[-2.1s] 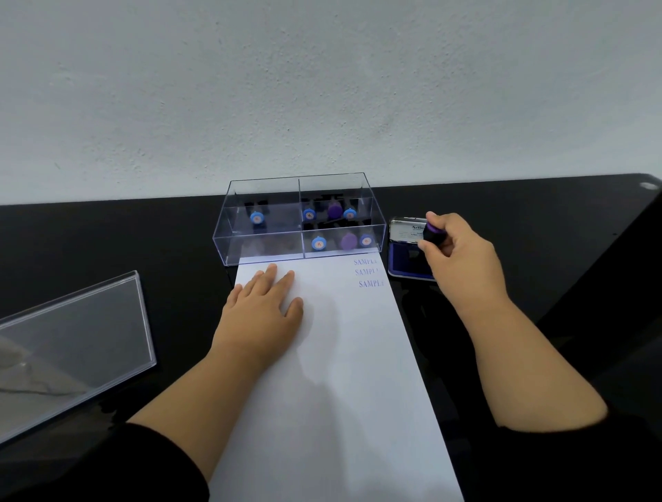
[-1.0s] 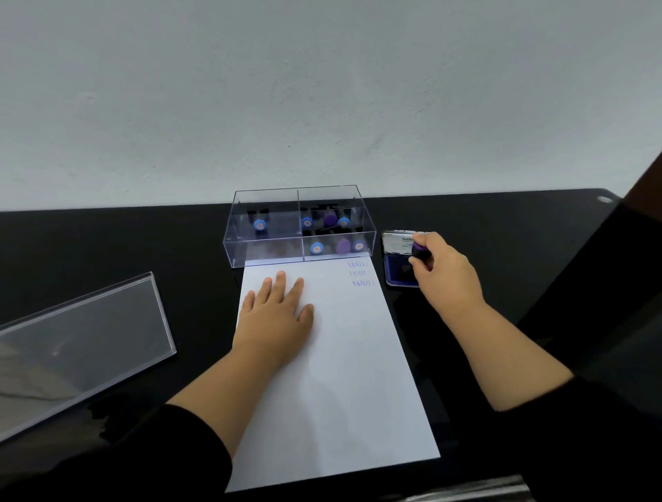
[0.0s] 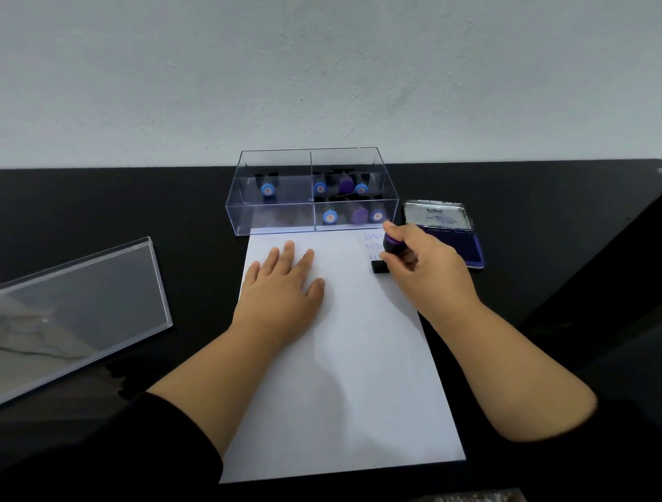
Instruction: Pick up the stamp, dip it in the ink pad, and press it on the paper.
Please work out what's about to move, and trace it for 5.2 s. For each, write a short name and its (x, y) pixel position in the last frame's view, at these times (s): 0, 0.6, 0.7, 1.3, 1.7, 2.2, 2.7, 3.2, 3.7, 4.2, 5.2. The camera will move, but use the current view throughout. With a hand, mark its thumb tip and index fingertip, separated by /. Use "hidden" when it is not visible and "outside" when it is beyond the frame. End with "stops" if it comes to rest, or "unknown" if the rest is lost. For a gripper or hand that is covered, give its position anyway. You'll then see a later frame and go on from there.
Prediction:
purple-topped black rubber stamp: (392, 249) (390, 252) (393, 248) (444, 222) (447, 223) (448, 223) (453, 222) (447, 228) (448, 229) (404, 251) (416, 245)
right hand: (384, 253)/(381, 224) (383, 254)/(380, 223) (386, 250)/(385, 220) (430, 225)/(437, 197) (434, 225)/(440, 197) (435, 225)/(443, 200) (445, 225)/(450, 197) (442, 230)/(440, 204) (443, 230)/(443, 203) (395, 254)/(393, 234) (405, 248)/(405, 227)

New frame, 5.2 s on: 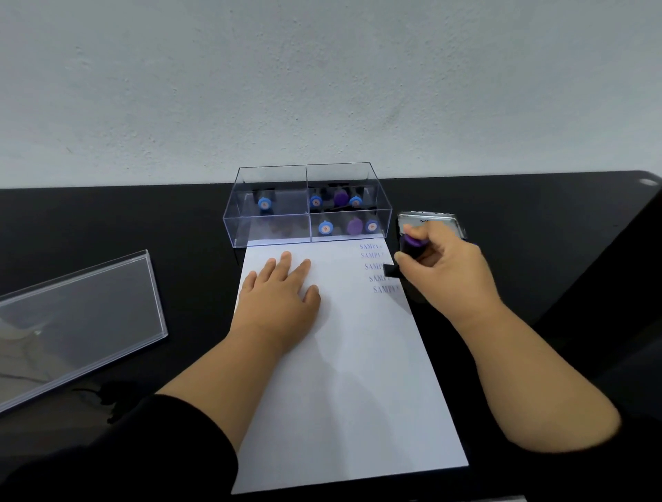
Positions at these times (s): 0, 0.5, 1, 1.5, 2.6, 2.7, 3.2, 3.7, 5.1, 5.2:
purple-topped black rubber stamp: (411, 252) (447, 233) (447, 234) (452, 232) (457, 255) (457, 255) (403, 276) (395, 281) (483, 248) (487, 250)
left hand: (311, 280)/(306, 250) (310, 280)/(306, 250) (311, 279)/(306, 250) (311, 279)/(306, 250) (317, 301)/(313, 267) stops
right hand: (399, 255)/(399, 234) (433, 237)/(441, 222) (431, 237)/(440, 222) (441, 234)/(445, 214) (451, 256)/(452, 230) (452, 255)/(453, 230) (396, 279)/(394, 246) (385, 285)/(382, 253) (465, 247)/(485, 215) (470, 248)/(487, 216)

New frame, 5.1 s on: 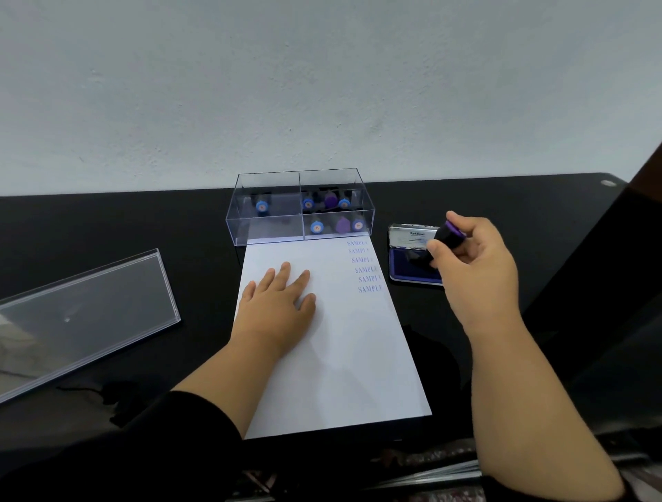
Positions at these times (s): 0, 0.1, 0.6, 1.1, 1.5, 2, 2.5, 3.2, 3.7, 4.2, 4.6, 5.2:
purple-topped black rubber stamp: (444, 240) (447, 242) (445, 244) (444, 245) (443, 245) (436, 245) (427, 248) (426, 247) (398, 273) (380, 280) (379, 283) (426, 262)
right hand: (430, 240)/(444, 213) (434, 241)/(446, 214) (430, 244)/(443, 218) (429, 246)/(440, 220) (428, 246)/(439, 220) (428, 245)/(432, 220) (421, 251)/(421, 228) (420, 249)/(420, 225) (391, 274)/(388, 246) (375, 280)/(370, 254) (372, 281)/(368, 253) (415, 264)/(420, 238)

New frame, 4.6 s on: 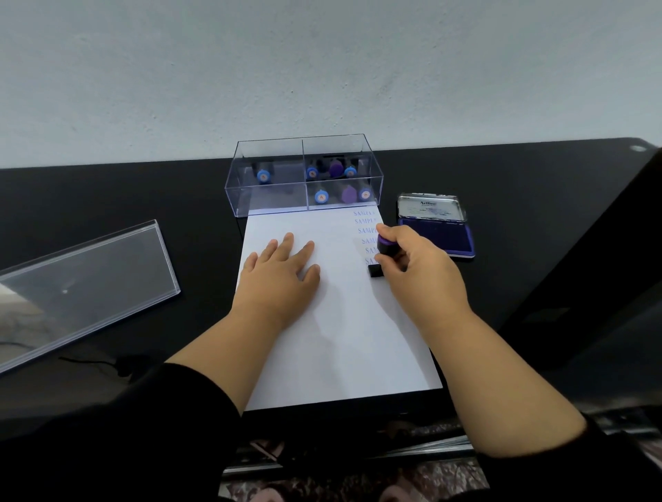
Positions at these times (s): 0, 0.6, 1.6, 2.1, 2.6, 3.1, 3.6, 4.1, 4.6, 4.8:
purple-topped black rubber stamp: (388, 253) (439, 230) (440, 223) (450, 245) (449, 240) (398, 257) (391, 261) (418, 245) (442, 242) (441, 243)
left hand: (312, 260)/(311, 233) (313, 261)/(312, 233) (312, 261)/(311, 235) (313, 268)/(313, 242) (318, 287)/(318, 255) stops
right hand: (380, 251)/(376, 221) (427, 232)/(433, 204) (435, 224)/(433, 201) (446, 246)/(443, 223) (444, 241)/(442, 213) (389, 258)/(386, 228) (383, 263)/(379, 233) (406, 249)/(406, 218) (431, 243)/(435, 215) (429, 245)/(432, 217)

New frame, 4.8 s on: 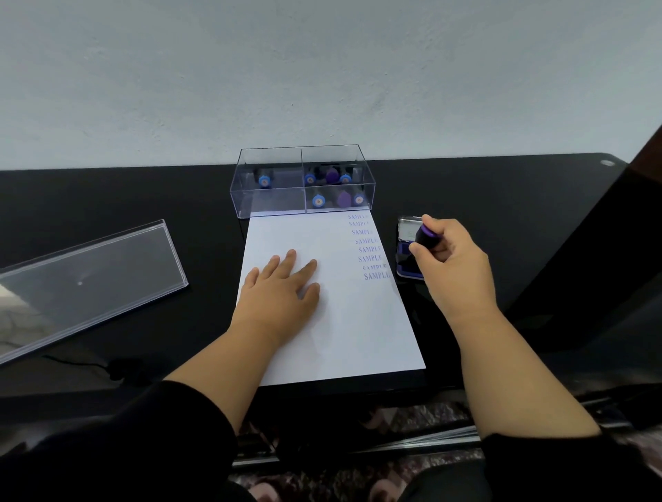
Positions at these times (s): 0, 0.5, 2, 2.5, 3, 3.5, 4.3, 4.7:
purple-topped black rubber stamp: (425, 241) (425, 242) (439, 238) (394, 259) (386, 268) (397, 258) (439, 245) (439, 243)
right hand: (415, 243)/(417, 218) (415, 244)/(417, 218) (431, 239)/(433, 213) (386, 260)/(385, 232) (376, 270)/(374, 244) (388, 260)/(388, 232) (426, 247)/(432, 220) (428, 246)/(434, 220)

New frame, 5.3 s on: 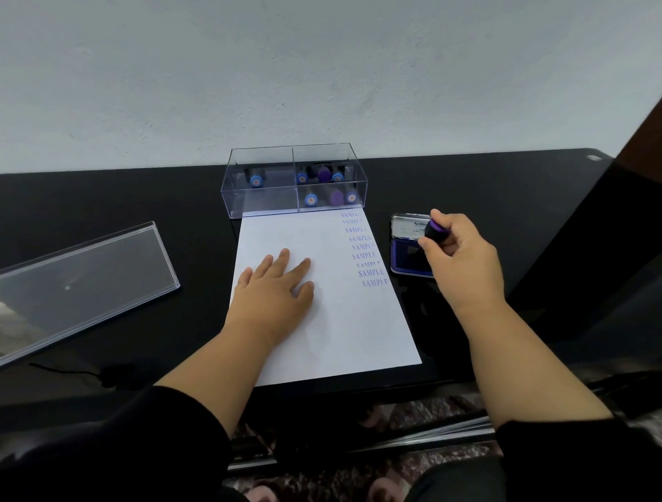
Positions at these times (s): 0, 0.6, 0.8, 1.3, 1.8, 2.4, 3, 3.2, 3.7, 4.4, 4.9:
purple-topped black rubber stamp: (433, 235) (427, 235) (426, 236) (426, 235) (401, 253) (393, 268) (384, 276) (386, 276) (430, 242) (420, 244) (415, 245)
right hand: (425, 237)/(429, 212) (423, 236)/(423, 212) (422, 237)/(422, 212) (424, 235)/(422, 212) (394, 255)/(392, 226) (384, 272)/(381, 244) (375, 277)/(371, 252) (376, 275)/(372, 250) (417, 246)/(421, 218) (407, 249)/(410, 220) (403, 248)/(406, 220)

